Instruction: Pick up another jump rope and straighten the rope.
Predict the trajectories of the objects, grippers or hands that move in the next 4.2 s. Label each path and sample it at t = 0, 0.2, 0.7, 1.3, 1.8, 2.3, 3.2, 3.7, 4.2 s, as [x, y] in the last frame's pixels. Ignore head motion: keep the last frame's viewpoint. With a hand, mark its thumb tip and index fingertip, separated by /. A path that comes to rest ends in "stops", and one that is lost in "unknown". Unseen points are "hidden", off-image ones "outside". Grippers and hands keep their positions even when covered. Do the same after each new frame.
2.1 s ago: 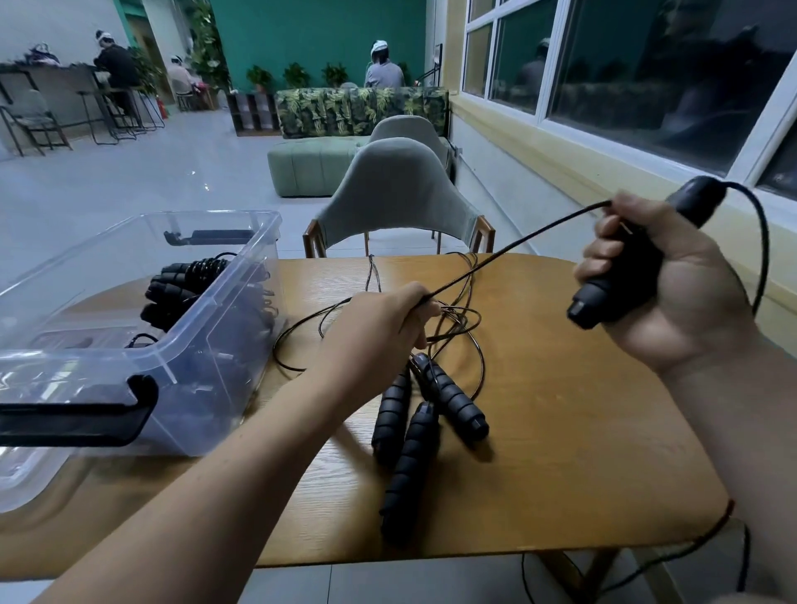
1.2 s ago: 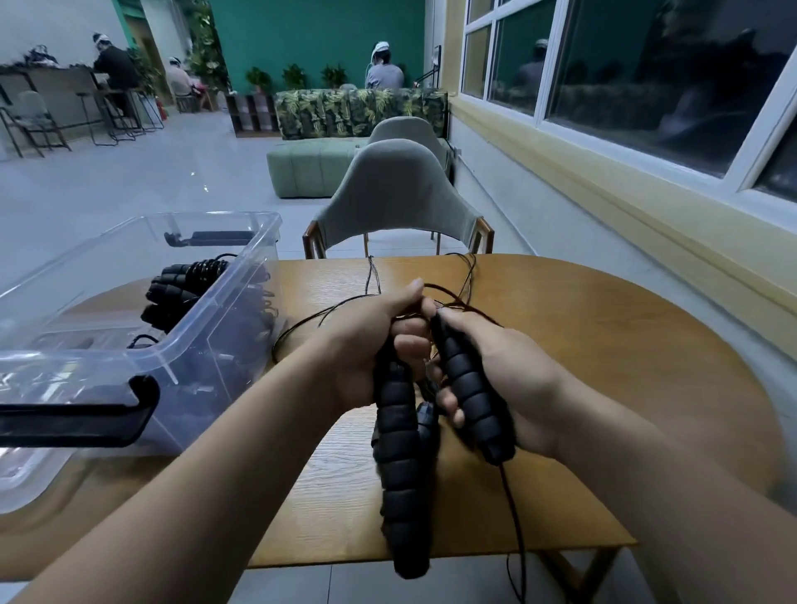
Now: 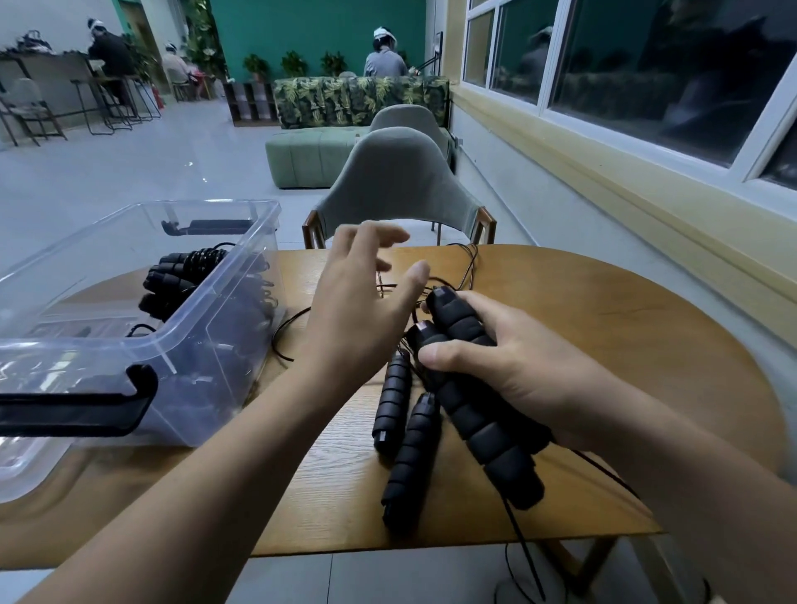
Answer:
black jump rope with foam handles: [479, 392] [502, 387] [509, 369] [542, 394] [558, 403] [467, 312] [449, 307] [469, 311] [490, 316]
left hand: [421, 263]/[412, 246] [438, 274]/[428, 278] [462, 274]/[466, 310] [486, 295]/[459, 290] [488, 302]/[474, 309] [419, 236]/[411, 271] [413, 286]/[412, 299] unknown
right hand: [421, 354]/[424, 326] [442, 342]/[440, 317] [464, 314]/[458, 299] [474, 396]/[449, 324] [496, 404]/[467, 340] [470, 366]/[464, 299] [493, 320]/[452, 329] unknown

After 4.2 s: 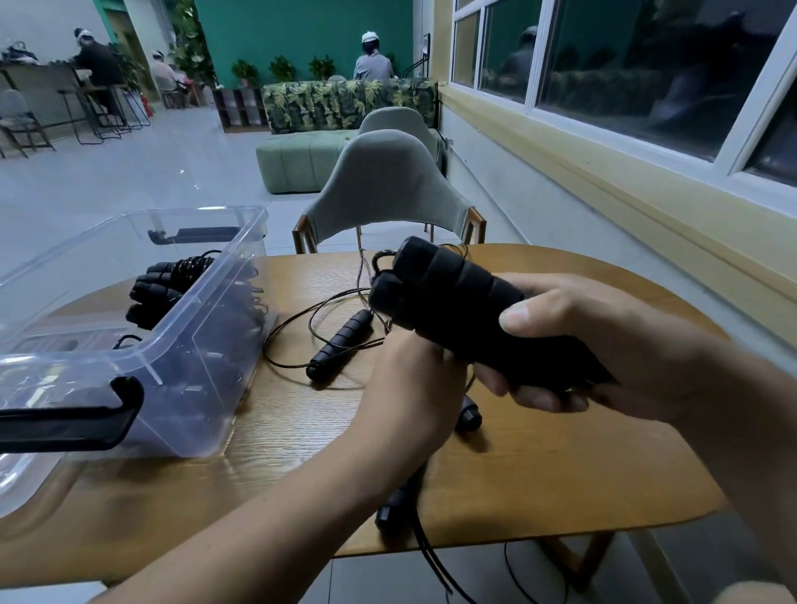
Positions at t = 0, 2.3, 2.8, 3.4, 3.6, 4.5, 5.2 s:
black jump rope with foam handles: [473, 318] [504, 273] [497, 311] [497, 423] [500, 348] [500, 307] [508, 420]
left hand: [476, 339]/[501, 376] [455, 302]/[463, 341] [474, 331]/[456, 348] [480, 362]/[454, 360] [450, 332]/[457, 343] [462, 335]/[445, 339] [467, 396]/[450, 374]
right hand: [503, 321]/[459, 338] [560, 295]/[504, 331] [493, 301]/[480, 296] [500, 410]/[492, 436] [547, 326]/[468, 366] [506, 286]/[476, 268] [502, 412]/[477, 418]

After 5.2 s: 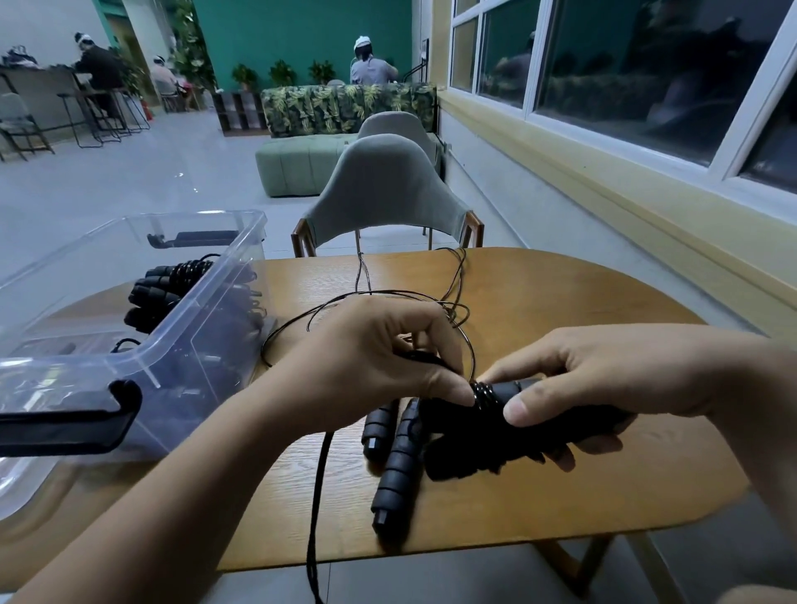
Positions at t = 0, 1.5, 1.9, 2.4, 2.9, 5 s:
black jump rope with foam handles: [504, 423] [500, 262] [473, 370] [448, 416] [462, 304] hidden
left hand: [463, 399]/[447, 377] [506, 358]/[494, 372] [466, 348]/[448, 348] [435, 328]/[433, 339] [444, 335]/[437, 365] unknown
right hand: [498, 415]/[474, 421] [518, 262]/[524, 264] [460, 323]/[459, 354] [460, 351]/[481, 398] [518, 319]/[497, 312] unknown

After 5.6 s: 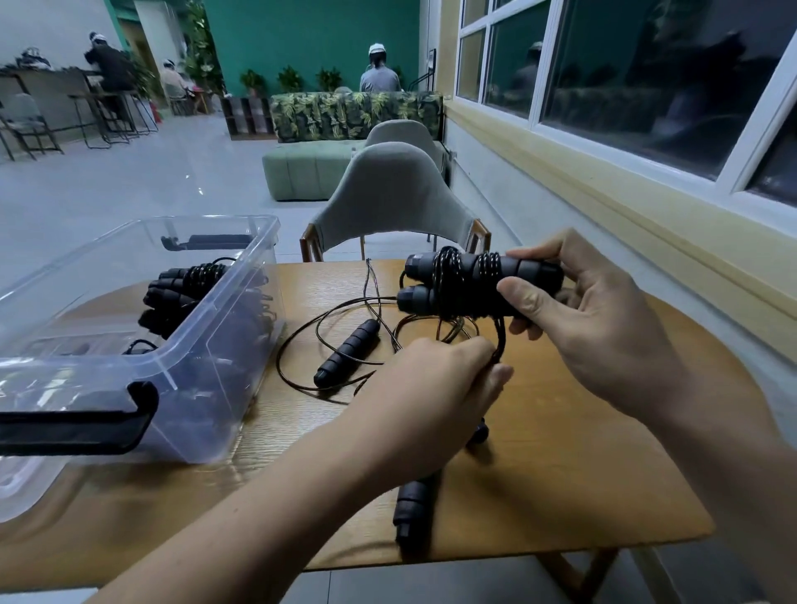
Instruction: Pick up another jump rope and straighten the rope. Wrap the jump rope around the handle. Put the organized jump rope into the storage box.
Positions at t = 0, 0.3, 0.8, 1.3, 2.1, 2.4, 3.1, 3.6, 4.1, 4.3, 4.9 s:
black jump rope with foam handles: [473, 284] [476, 324] [434, 401] [436, 355] [472, 266] [467, 264] [405, 291] [359, 286] [92, 199] outside [52, 315]
left hand: [511, 364]/[477, 385] [483, 354]/[463, 355] [451, 336]/[436, 334] [418, 322]/[418, 335] [498, 335]/[493, 389] [465, 312]/[470, 359] [418, 257]/[427, 317] [395, 279]/[398, 313] [230, 242]/[218, 260] [123, 209]/[95, 205] [82, 356]/[121, 324]
right hand: [512, 288]/[514, 271] [487, 326]/[485, 311] [483, 354]/[462, 353] [519, 329]/[479, 312] [520, 276]/[518, 250] [500, 291]/[506, 253] [443, 334]/[421, 316] [395, 369]/[362, 335] [255, 350]/[206, 303] [200, 281]/[164, 239] [158, 264]/[167, 263]

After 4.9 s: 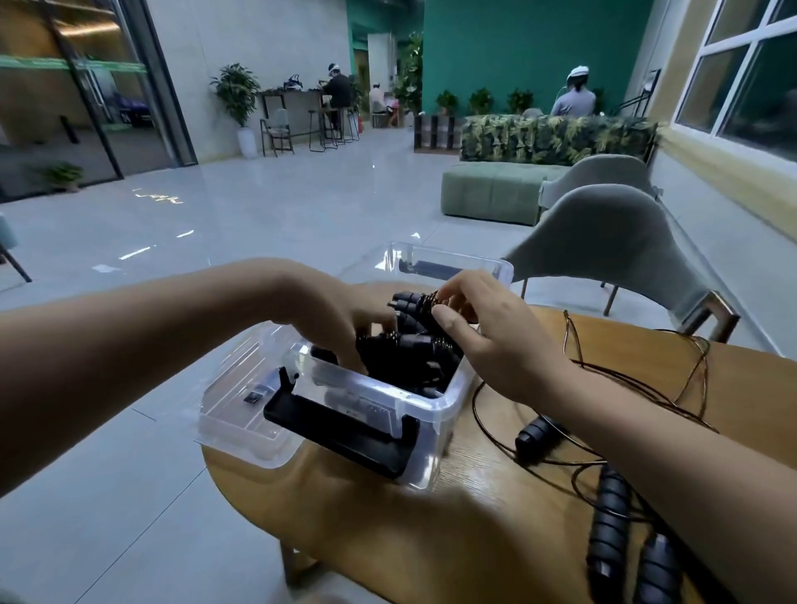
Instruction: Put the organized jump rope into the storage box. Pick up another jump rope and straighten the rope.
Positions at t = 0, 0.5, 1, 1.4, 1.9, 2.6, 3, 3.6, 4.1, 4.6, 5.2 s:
black jump rope with foam handles: [392, 355] [400, 379] [397, 376] [451, 395] stops
black jump rope with foam handles: [648, 399] [648, 399] [648, 399] [648, 399] [648, 399] [728, 531] outside outside outside outside outside
left hand: [361, 368]/[392, 349] [365, 363]/[398, 368] [363, 375]/[408, 363] [421, 321]/[439, 315] [578, 351]/[581, 349] [697, 543]/[689, 506] [721, 512]/[746, 482] [688, 475]/[687, 424] [663, 408]/[646, 409] [774, 405]/[731, 407] outside/[780, 437]
right hand: [439, 307]/[442, 306] [445, 310]/[443, 310] [455, 307]/[448, 312] [505, 301]/[494, 295] [670, 351]/[650, 347] [680, 530]/[698, 512] [747, 520]/[762, 517] outside outside outside [787, 475]/[793, 463]

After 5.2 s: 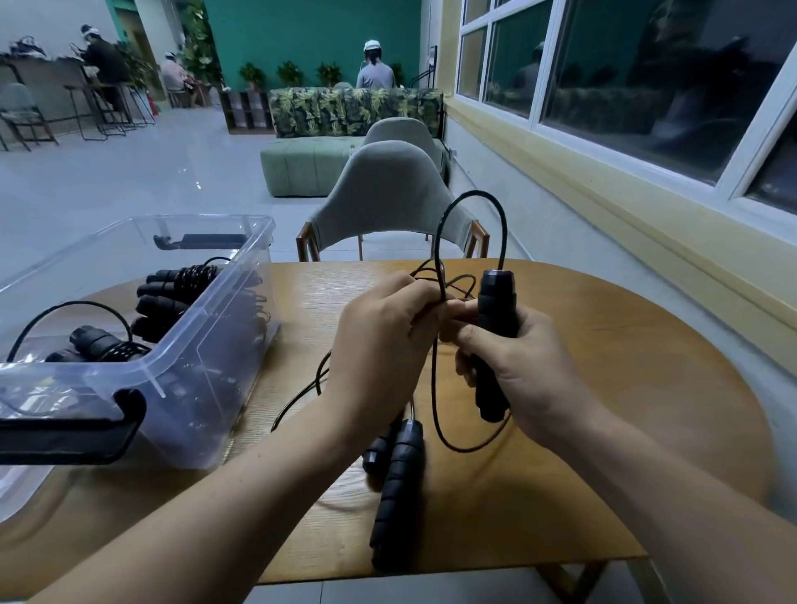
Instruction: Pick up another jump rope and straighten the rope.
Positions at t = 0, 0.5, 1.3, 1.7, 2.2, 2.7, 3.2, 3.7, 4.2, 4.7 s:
black jump rope with foam handles: [494, 339] [504, 336] [537, 316] [620, 281] [514, 339] [499, 333] [597, 287] [499, 340] [532, 318] [588, 288]
left hand: [451, 297]/[443, 302] [458, 321]/[455, 278] [476, 331]/[474, 333] [431, 323]/[428, 326] [441, 310]/[434, 320] [444, 331]/[437, 338] [429, 316]/[423, 321] [448, 319]/[444, 325] [440, 323]/[431, 329] [439, 309]/[433, 313]
right hand: [452, 329]/[452, 318] [460, 318]/[461, 319] [488, 293]/[491, 299] [584, 235]/[595, 245] [470, 310]/[473, 311] [455, 310]/[458, 326] [555, 245]/[571, 262] [452, 321]/[457, 318] [481, 288]/[493, 300] [554, 235]/[560, 254]

